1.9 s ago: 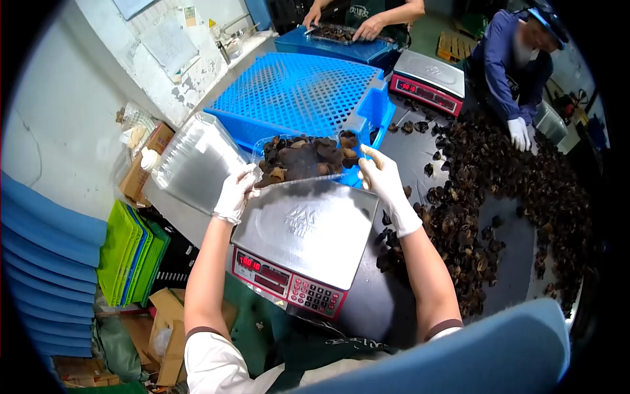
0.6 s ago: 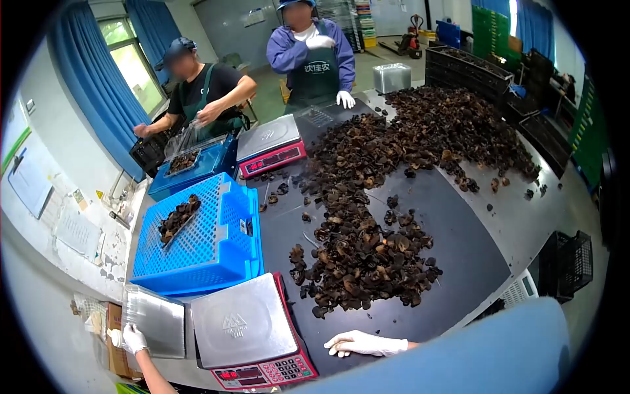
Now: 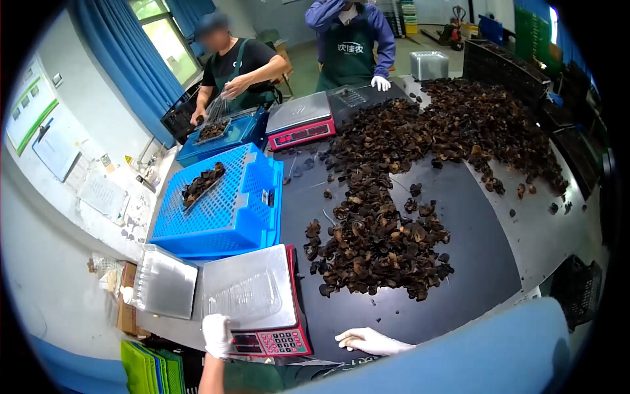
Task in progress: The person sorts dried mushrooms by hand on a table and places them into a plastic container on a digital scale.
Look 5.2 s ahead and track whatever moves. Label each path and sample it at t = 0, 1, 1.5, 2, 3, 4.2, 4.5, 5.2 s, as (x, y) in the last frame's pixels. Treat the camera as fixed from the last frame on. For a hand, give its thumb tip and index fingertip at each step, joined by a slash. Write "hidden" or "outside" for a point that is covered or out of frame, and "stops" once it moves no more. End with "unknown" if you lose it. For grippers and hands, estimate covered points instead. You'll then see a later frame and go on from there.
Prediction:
left hand: (225, 323)/(228, 319) (384, 319)/(384, 307) (367, 326)/(367, 316) (386, 332)/(387, 312) (347, 312)/(340, 293) (357, 321)/(358, 317) (365, 318)/(365, 299) (383, 339)/(369, 297)
right hand: (344, 342)/(335, 339) (401, 315)/(396, 307) (397, 329)/(390, 324) (392, 338)/(390, 322) (442, 295)/(440, 290) (401, 323)/(401, 308) (384, 319)/(385, 298) (390, 329)/(386, 297)

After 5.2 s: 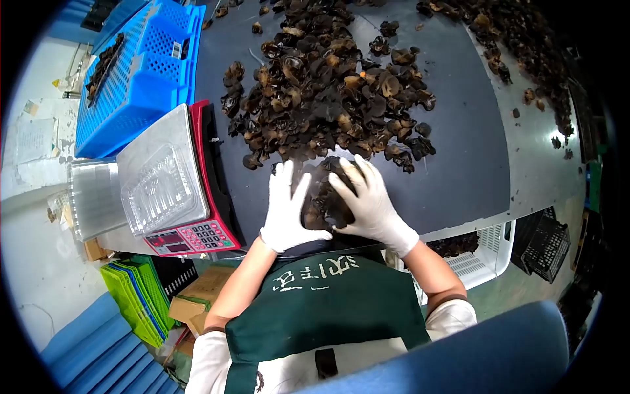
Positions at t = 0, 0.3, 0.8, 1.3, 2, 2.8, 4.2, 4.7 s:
clear plastic tray: (159, 188) (159, 188) (159, 188) (171, 192) (160, 185) stops
handful of dark mushrooms: (330, 197) (334, 197) (359, 184) (186, 167) (156, 186) stops
left hand: (329, 235)/(306, 173) (328, 228)/(327, 206) (191, 205)/(183, 200) (141, 185)/(135, 180) (121, 201)/(119, 186) (282, 190)/(281, 168) (305, 188)/(301, 183) (261, 165)/(252, 158)
right hand: (338, 222)/(331, 176) (335, 214)/(326, 196) (374, 157)/(358, 152) (161, 142)/(156, 151) (180, 189)/(163, 146) (317, 213)/(308, 209) (368, 198)/(370, 190) (373, 187)/(376, 177)

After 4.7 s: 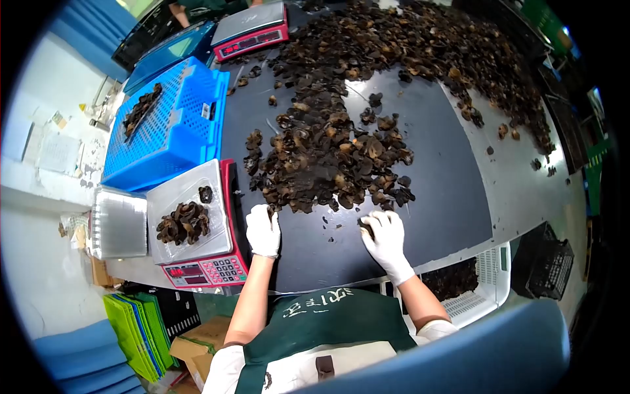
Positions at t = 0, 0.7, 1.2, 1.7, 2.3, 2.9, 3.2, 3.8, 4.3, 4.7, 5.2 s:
clear plastic tray: (186, 219) (186, 219) (186, 219) (186, 219) (186, 219) (186, 219) (186, 219) (185, 206) (163, 146) (135, 112) (135, 112)
left hand: (275, 214)/(268, 208) (163, 244)/(153, 238) (184, 245)/(159, 223) (166, 263)/(136, 234) (189, 237)/(171, 201) (170, 233)/(159, 201) (136, 242)/(134, 232) (157, 237)/(157, 229) (139, 188)/(138, 181) (129, 159)/(124, 155) (106, 238)/(105, 238)
right hand: (364, 230)/(366, 221) (267, 212)/(267, 203) (186, 240)/(163, 216) (195, 194)/(188, 179) (186, 220)/(180, 203) (258, 183)/(258, 179) (249, 203)/(243, 193) (218, 197)/(212, 178) (178, 123)/(182, 117) (188, 143)/(186, 140) (277, 192)/(268, 193)

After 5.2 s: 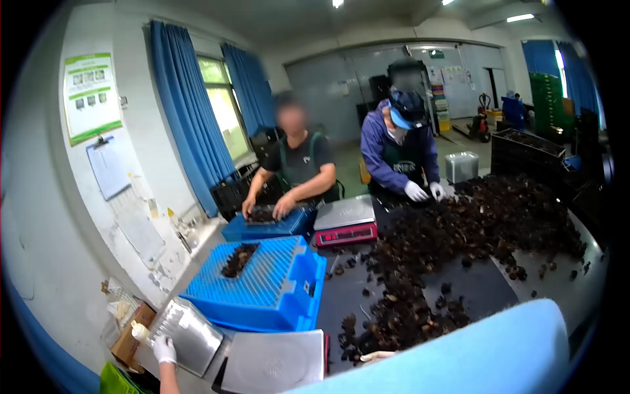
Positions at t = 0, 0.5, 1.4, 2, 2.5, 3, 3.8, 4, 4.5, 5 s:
handful of dark mushrooms: hidden hidden hidden hidden hidden hidden hidden outside (374, 388) outside
handful of dark mushrooms: hidden hidden hidden hidden hidden hidden hidden (427, 389) (450, 366) (411, 374)
left hand: (170, 339)/(168, 339) (162, 335)/(164, 337) (359, 387)/(354, 371) outside/(398, 379) outside/(399, 388) outside outside/(399, 385) outside (364, 377)/(374, 375) (294, 382)/(309, 379)
right hand: (370, 360)/(361, 361) outside outside (422, 385)/(422, 371) outside/(422, 381) outside/(408, 389) outside/(402, 392) outside (461, 354)/(453, 352) (418, 364)/(412, 363)

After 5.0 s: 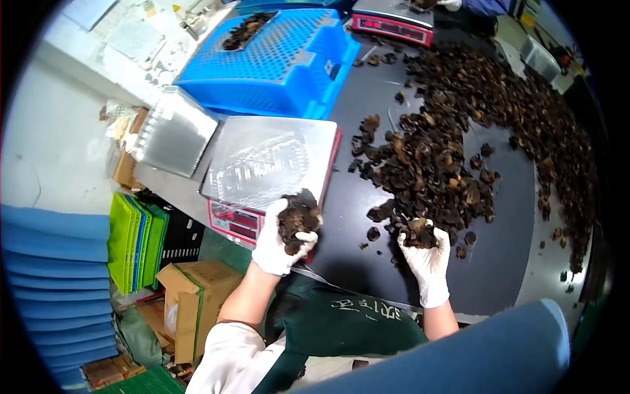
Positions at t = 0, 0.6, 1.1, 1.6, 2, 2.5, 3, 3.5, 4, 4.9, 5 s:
handful of dark mushrooms: (299, 221) (238, 169) (243, 177) (248, 172) stops
handful of dark mushrooms: (419, 233) (273, 171) (267, 166) (286, 157) stops
small clump of dark mushrooms: hidden hidden hidden (400, 182) (508, 322) hidden hidden hidden hidden hidden hidden
left hand: (281, 197)/(301, 195) (222, 152)/(237, 150) (234, 153)/(246, 158) (216, 162)/(226, 151) (231, 153)/(230, 143) (405, 237)/(412, 214) (357, 200)/(360, 194) (373, 225)/(374, 206) (389, 215)/(388, 204) (391, 212)/(384, 203) (397, 217)/(390, 204)
right hand: (436, 230)/(431, 224) (253, 171)/(253, 155) (249, 173)/(244, 148) (411, 196)/(399, 172) (510, 325)/(509, 317) (444, 273)/(458, 255) (450, 267)/(453, 260) (396, 259)/(403, 255) (409, 235)/(414, 227) (398, 227)/(405, 220) (395, 229)/(400, 222)

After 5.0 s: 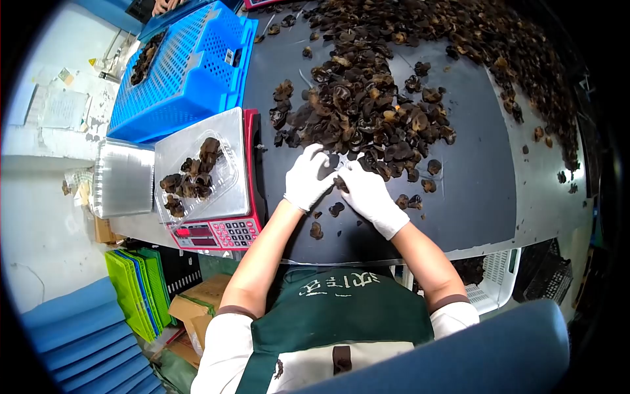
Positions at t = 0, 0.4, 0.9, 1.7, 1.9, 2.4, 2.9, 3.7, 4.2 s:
left hand: (337, 173)/(325, 163) (325, 166)/(315, 166) (163, 196)/(155, 201) (131, 212)/(136, 199) (146, 196)/(142, 184) (201, 182)/(192, 162) (322, 239)/(319, 227) (328, 206)/(322, 191) (312, 195)/(310, 194)
right hand: (340, 187)/(342, 177) (338, 223)/(334, 216) (255, 180)/(247, 166) (183, 144)/(185, 131) (206, 150)/(205, 136) (294, 208)/(297, 198) (336, 200)/(332, 198) (380, 189)/(382, 173) (380, 172)/(384, 163)

